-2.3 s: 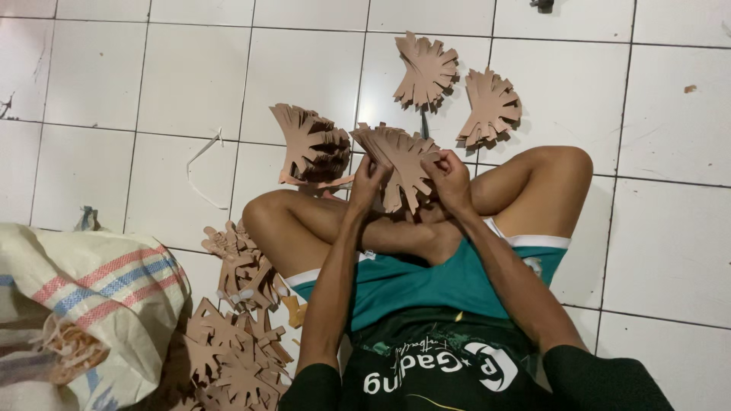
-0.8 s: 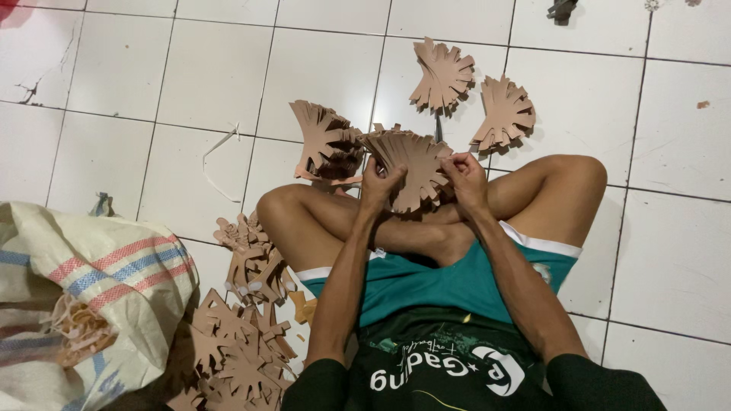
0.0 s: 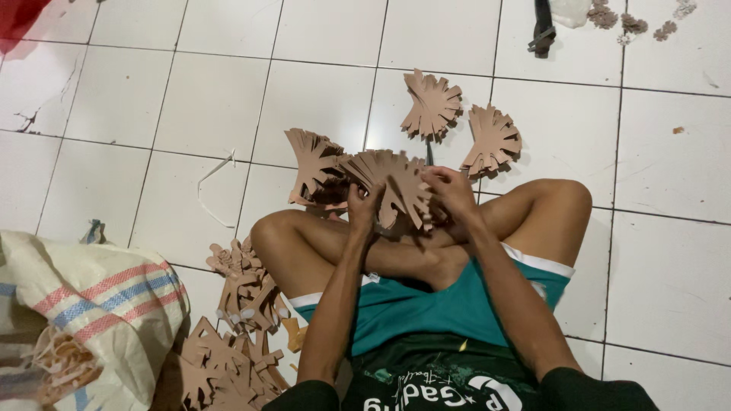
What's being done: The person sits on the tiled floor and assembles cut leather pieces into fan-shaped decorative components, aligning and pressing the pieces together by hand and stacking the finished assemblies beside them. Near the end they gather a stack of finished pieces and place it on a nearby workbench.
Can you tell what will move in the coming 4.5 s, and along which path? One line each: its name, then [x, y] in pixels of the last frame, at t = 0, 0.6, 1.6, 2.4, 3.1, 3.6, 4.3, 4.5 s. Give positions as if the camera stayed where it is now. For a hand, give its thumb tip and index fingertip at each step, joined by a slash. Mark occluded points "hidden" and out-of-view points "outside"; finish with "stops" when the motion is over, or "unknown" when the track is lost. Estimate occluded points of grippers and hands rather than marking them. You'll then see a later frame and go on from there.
fanned stack of tan leather pieces: [383, 183] [391, 177] [399, 181] [386, 172] [392, 175] [379, 177] [374, 172] [361, 169]
tan fringed leather piece: [405, 188] [446, 168] hidden hidden hidden hidden hidden hidden
left hand: [380, 184]/[373, 183] [392, 181]/[383, 172] [391, 186]/[387, 177] [387, 179]/[380, 174] [395, 184]/[382, 172] [377, 175]/[375, 174] [377, 178]/[364, 173] [363, 175]/[351, 172]
right hand: [430, 174]/[425, 174] [475, 152]/[473, 146] [432, 178]/[433, 171] [440, 178]/[440, 174] [426, 170]/[430, 164] [453, 170]/[447, 167] [415, 163]/[413, 160] [395, 157]/[393, 153]

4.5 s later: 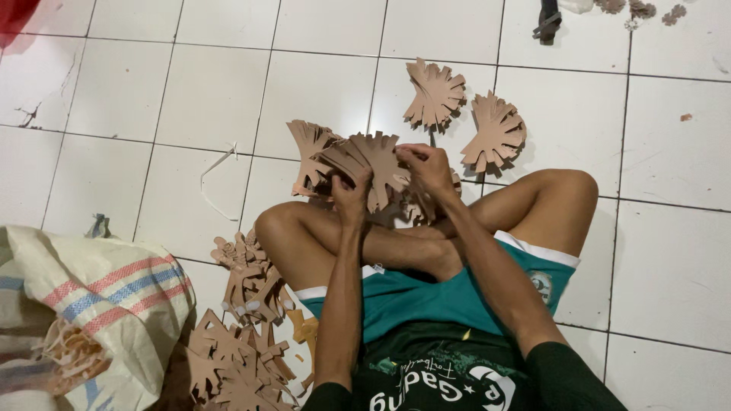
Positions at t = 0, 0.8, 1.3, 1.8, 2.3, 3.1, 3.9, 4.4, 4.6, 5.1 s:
fanned stack of tan leather pieces: [365, 166] [325, 160] [382, 164] [398, 170] [371, 165] [386, 174] [370, 164] [395, 166] [388, 165] [413, 169]
tan fringed leather piece: [383, 166] [386, 116] [494, 127] [501, 125] [501, 125] [501, 125] [501, 125] [501, 125] [501, 125] hidden
tan fringed leather piece: hidden hidden hidden hidden hidden hidden hidden [409, 166] [449, 144] [503, 121]
left hand: [368, 171]/[356, 168] [333, 162]/[324, 158] [375, 170]/[377, 167] [398, 180]/[387, 172] [380, 171]/[374, 163] [380, 174]/[374, 173] [379, 170]/[371, 168] [393, 174]/[386, 165] [389, 170]/[381, 162] [420, 171]/[407, 161]
right hand: [400, 154]/[398, 149] [419, 117]/[410, 118] [517, 125]/[534, 117] [428, 164]/[429, 163] [440, 166]/[440, 160] [430, 177]/[430, 176] [444, 150]/[436, 150] [429, 167]/[428, 159] [475, 145]/[473, 139] [518, 129]/[525, 124]

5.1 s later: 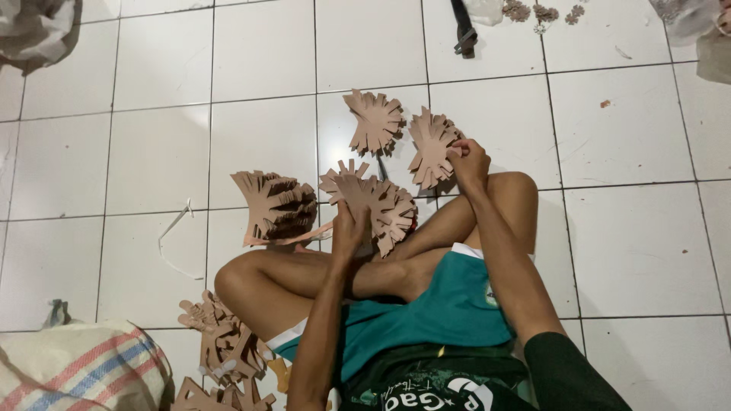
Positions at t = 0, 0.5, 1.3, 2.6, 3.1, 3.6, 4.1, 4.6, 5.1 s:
stack of tan leather cutouts: [434, 146] [438, 137] [436, 149] [440, 176] [445, 180] [438, 186] [441, 183] [444, 183] [444, 197]
left hand: [365, 205]/[352, 196] [446, 148]/[422, 136] [445, 150]/[442, 146] [433, 185]/[440, 176] [418, 186]/[427, 185] [433, 190]/[428, 175] [431, 188]/[436, 181] [423, 179]/[431, 178] [456, 206]/[436, 182]
right hand: [448, 149]/[454, 142] [438, 129]/[461, 109] [441, 137]/[450, 132] [458, 151]/[463, 141] [482, 147]/[468, 151] [431, 164]/[435, 158] [445, 148]/[456, 147] [464, 147]/[463, 141] [423, 157]/[435, 153]

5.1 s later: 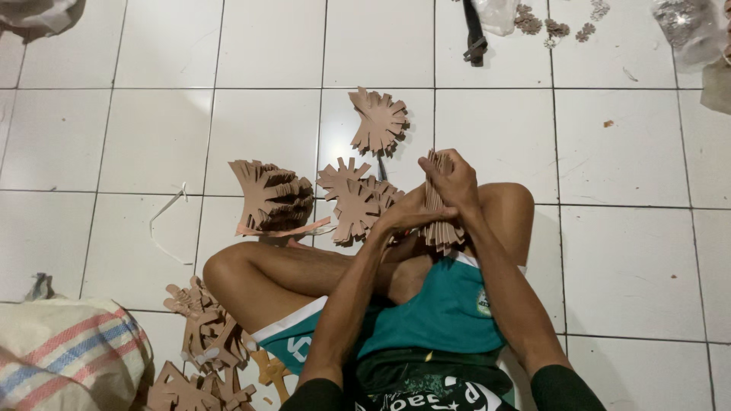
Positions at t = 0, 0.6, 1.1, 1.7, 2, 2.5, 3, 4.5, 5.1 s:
stack of tan leather cutouts: [441, 203] [459, 137] [457, 143] stops
tan fringed leather piece: hidden hidden hidden [473, 118] [453, 142] [457, 141] [508, 105] [532, 121] hidden
tan fringed leather piece: hidden hidden hidden hidden hidden hidden hidden [471, 121] [532, 124]
left hand: [451, 213]/[434, 188] [457, 133]/[448, 135] [443, 147]/[426, 142] [442, 181]/[425, 158] [439, 177]/[429, 159] [439, 171]/[428, 160] [444, 174]/[427, 156] [450, 159]/[443, 138] [443, 181]/[431, 160]
right hand: [423, 161]/[435, 159] [471, 134]/[472, 125] [473, 146]/[478, 134] [487, 132]/[486, 127] [464, 152]/[467, 145] [464, 158]/[471, 150] [514, 127]/[516, 122] [480, 142]/[479, 130] [530, 129]/[540, 120]

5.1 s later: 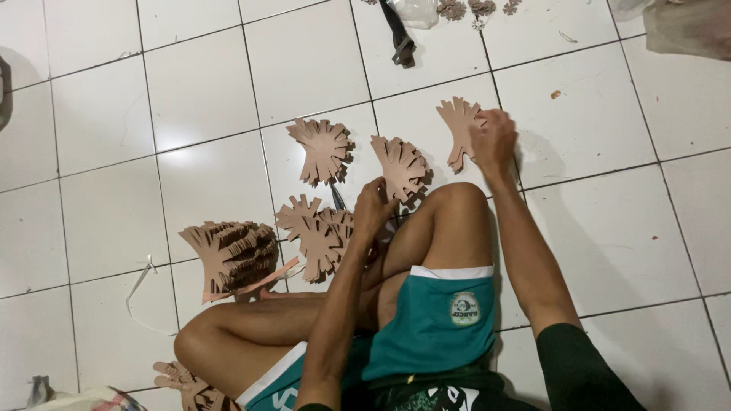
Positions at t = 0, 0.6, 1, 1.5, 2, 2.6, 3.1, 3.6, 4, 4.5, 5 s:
tan fringed leather piece: hidden [396, 166] [395, 160] [409, 145] [467, 121] [467, 121] hidden hidden hidden hidden hidden
tan fringed leather piece: hidden hidden hidden hidden hidden [392, 150] [464, 126] hidden hidden hidden hidden
tan fringed leather piece: hidden hidden hidden hidden hidden hidden [395, 165] [460, 119] [466, 127] [466, 127] hidden
tan fringed leather piece: hidden hidden hidden hidden hidden hidden hidden hidden hidden [396, 161] [463, 127]
left hand: [395, 198]/[380, 178] [384, 186]/[379, 179] [372, 186]/[377, 183] [368, 186]/[373, 184] [396, 207]/[381, 182] [394, 206]/[380, 185] [390, 203]/[378, 185] stops
right hand: [468, 128]/[475, 116] [416, 173]/[414, 165] [413, 170]/[416, 160] [428, 152]/[429, 142] [441, 158]/[436, 143] [412, 153]/[413, 146] [415, 168]/[413, 161] [478, 132]/[482, 119] [418, 170]/[416, 164] [412, 163]/[413, 151] [481, 131]/[486, 119]

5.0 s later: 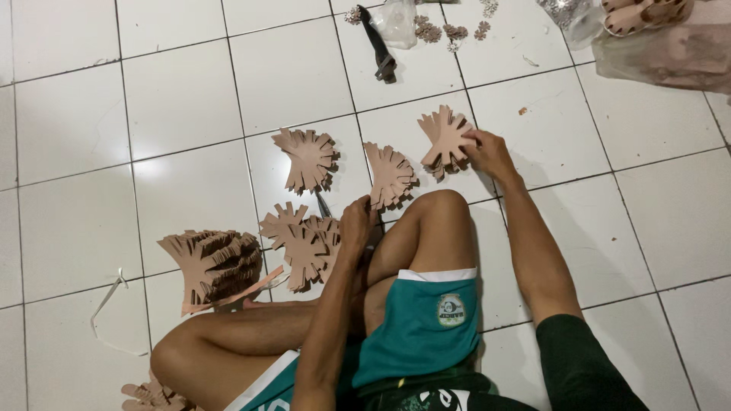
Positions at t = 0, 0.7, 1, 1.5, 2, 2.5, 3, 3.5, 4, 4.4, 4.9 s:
tan fringed leather piece: hidden hidden hidden hidden hidden [382, 171] [441, 135] [447, 138] [447, 138] [447, 138] hidden
left hand: [374, 208]/[368, 196] [376, 209]/[370, 199] [377, 212]/[370, 200] [379, 212]/[368, 198] [379, 213]/[366, 195] [373, 206]/[366, 189] [385, 200]/[366, 178] [375, 204]/[370, 200] [375, 207]/[364, 190] [375, 202]/[359, 185] [383, 208]/[370, 197]
right hand: [463, 141]/[466, 130] [402, 173]/[402, 165] [397, 165]/[395, 162] [397, 180]/[397, 168] [398, 181]/[392, 173] [400, 176]/[394, 172] [457, 146]/[458, 139] [409, 169]/[405, 166] [393, 170]/[394, 161] [398, 171]/[394, 162] [465, 143]/[471, 129]

